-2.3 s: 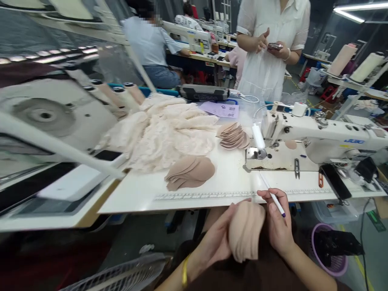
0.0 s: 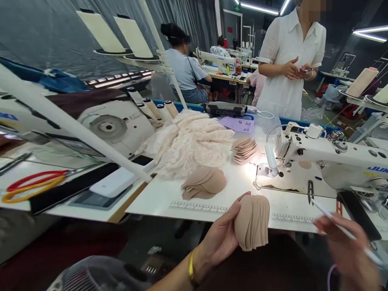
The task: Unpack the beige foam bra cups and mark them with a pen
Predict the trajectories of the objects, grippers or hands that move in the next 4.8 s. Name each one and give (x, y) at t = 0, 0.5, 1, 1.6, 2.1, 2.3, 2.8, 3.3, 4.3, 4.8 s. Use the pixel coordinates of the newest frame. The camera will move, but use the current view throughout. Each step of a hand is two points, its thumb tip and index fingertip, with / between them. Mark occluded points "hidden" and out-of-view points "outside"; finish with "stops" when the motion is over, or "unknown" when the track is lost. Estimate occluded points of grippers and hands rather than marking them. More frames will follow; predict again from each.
stack of beige foam bra cups: (252, 222) (257, 235) (250, 201) (248, 200) (249, 205) (249, 206) stops
white marking pen with purple cap: hidden (280, 214) (293, 194) (289, 191) (290, 189) (290, 190) (290, 192) (289, 191) (286, 195) (283, 196)
left hand: (240, 200)/(249, 194) (246, 220)/(258, 210) (241, 199)/(250, 185) (239, 201)/(246, 181) (238, 207)/(246, 188) (239, 208)/(246, 189) (238, 210)/(245, 189) (238, 211)/(244, 191) stops

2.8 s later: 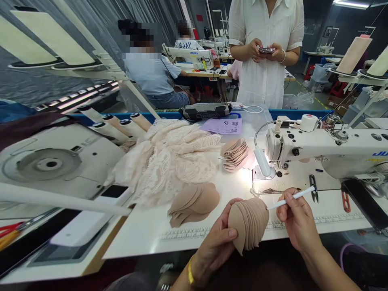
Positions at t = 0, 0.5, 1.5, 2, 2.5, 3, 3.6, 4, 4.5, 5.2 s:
white marking pen with purple cap: (292, 198) (291, 198) (288, 203) (286, 204) (284, 204) (284, 205) (283, 205) (282, 209) (280, 210) (267, 215)
left hand: (235, 233)/(241, 203) (236, 236)/(241, 206) (237, 237)/(241, 207) (237, 238)/(242, 207) (238, 237)/(242, 207) (238, 238)/(242, 208) (239, 238)/(244, 208) (239, 238)/(244, 208) (243, 238)/(247, 210) (248, 235)/(235, 197)
right hand: (288, 191)/(286, 204) (286, 192)/(284, 205) (282, 198)/(279, 208) (279, 201)/(276, 211) (278, 202)/(275, 212) (277, 202)/(273, 212) (276, 204)/(272, 213) (273, 208)/(270, 217) (271, 209)/(267, 220) (253, 226)/(254, 206)

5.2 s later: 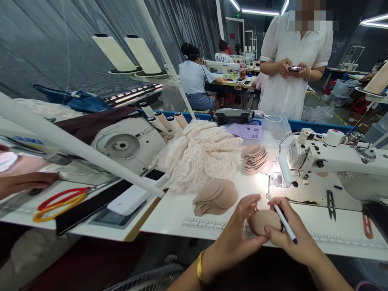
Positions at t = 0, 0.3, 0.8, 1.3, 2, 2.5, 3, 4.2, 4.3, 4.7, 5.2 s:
stack of beige foam bra cups: (264, 222) (266, 210) (257, 226) (259, 234) (260, 235) (259, 234) stops
white marking pen with purple cap: (283, 220) (293, 229) (309, 211) (303, 207) (301, 211) (301, 214) (297, 218) (297, 221) (298, 221) (298, 221) (292, 226)
left hand: (263, 236)/(255, 197) (249, 214)/(263, 197) (247, 236)/(260, 206) (251, 250)/(265, 213) (254, 252)/(268, 217) (254, 252)/(267, 215) (261, 253)/(277, 223) (261, 251)/(274, 217) (261, 251)/(276, 218) stops
right hand: (269, 228)/(270, 208) (273, 222)/(280, 202) (300, 207)/(294, 208) (297, 202)/(293, 214) (293, 207)/(291, 218) (292, 212)/(290, 222) (288, 216)/(286, 228) (285, 221)/(284, 232) (286, 220)/(284, 231) (284, 222)/(283, 233) (279, 228)/(278, 239)

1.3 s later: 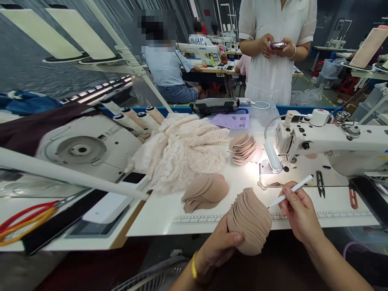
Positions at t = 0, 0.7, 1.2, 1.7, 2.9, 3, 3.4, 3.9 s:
white marking pen with purple cap: (292, 191) (290, 195) (290, 197) (286, 202) (286, 205) (286, 204) (286, 205) (281, 210)
left hand: (241, 238)/(257, 201) (244, 241)/(259, 205) (244, 240)/(258, 202) (250, 241)/(268, 209) (250, 239)/(264, 204) (250, 239)/(266, 205) stops
right hand: (285, 187)/(283, 198) (282, 192)/(281, 203) (281, 196)/(280, 206) (277, 202)/(276, 213) (274, 207)/(274, 217) (274, 206)/(274, 216) (273, 208)/(273, 218) (268, 214)/(269, 224)

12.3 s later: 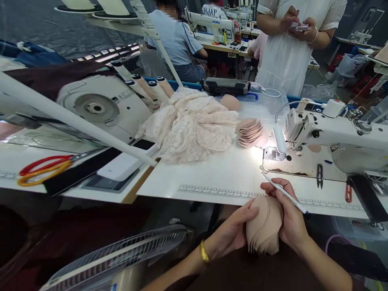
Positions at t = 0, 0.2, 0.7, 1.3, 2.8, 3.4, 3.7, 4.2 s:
stack of beige foam bra cups: (264, 225) (262, 219) (261, 221) (253, 199) (258, 191) (247, 198) stops
white marking pen with purple cap: (285, 193) (283, 195) (283, 193) (281, 218) (281, 192) (294, 190) (289, 194) (294, 194)
left hand: (255, 208)/(268, 197) (250, 196)/(267, 197) (248, 188)/(265, 189) (238, 177)/(255, 174) (246, 177)/(261, 169) (232, 186)/(247, 169) (232, 185)/(250, 169) (236, 188)/(248, 170)
right hand: (279, 189)/(275, 183) (278, 190)/(274, 184) (281, 188)/(275, 182) (266, 208)/(268, 199) (279, 191)/(276, 169) (278, 188)/(276, 183) (264, 194)/(267, 185) (279, 185)/(275, 183)

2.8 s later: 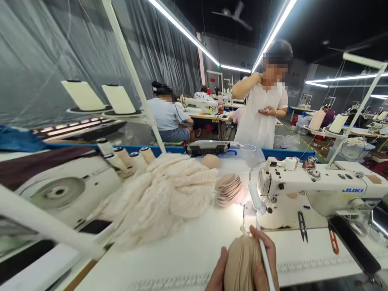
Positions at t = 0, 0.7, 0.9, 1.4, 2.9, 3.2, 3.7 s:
stack of beige foam bra cups: (244, 265) (230, 277) (231, 274) (232, 275) (234, 280) stops
white marking pen with purple cap: (266, 259) (279, 251) (275, 259) (280, 257) (279, 249) (279, 249) (275, 252)
left hand: (227, 247)/(245, 232) (210, 266)/(229, 236) (210, 265)/(232, 234) (214, 267)/(229, 237) (217, 267)/(230, 238) stops
right hand: (263, 258)/(258, 228) (261, 253)/(261, 246) (248, 267)/(251, 252) (263, 248)/(260, 247) (267, 244)/(265, 257) (267, 245)/(265, 259) (264, 250)/(260, 260)

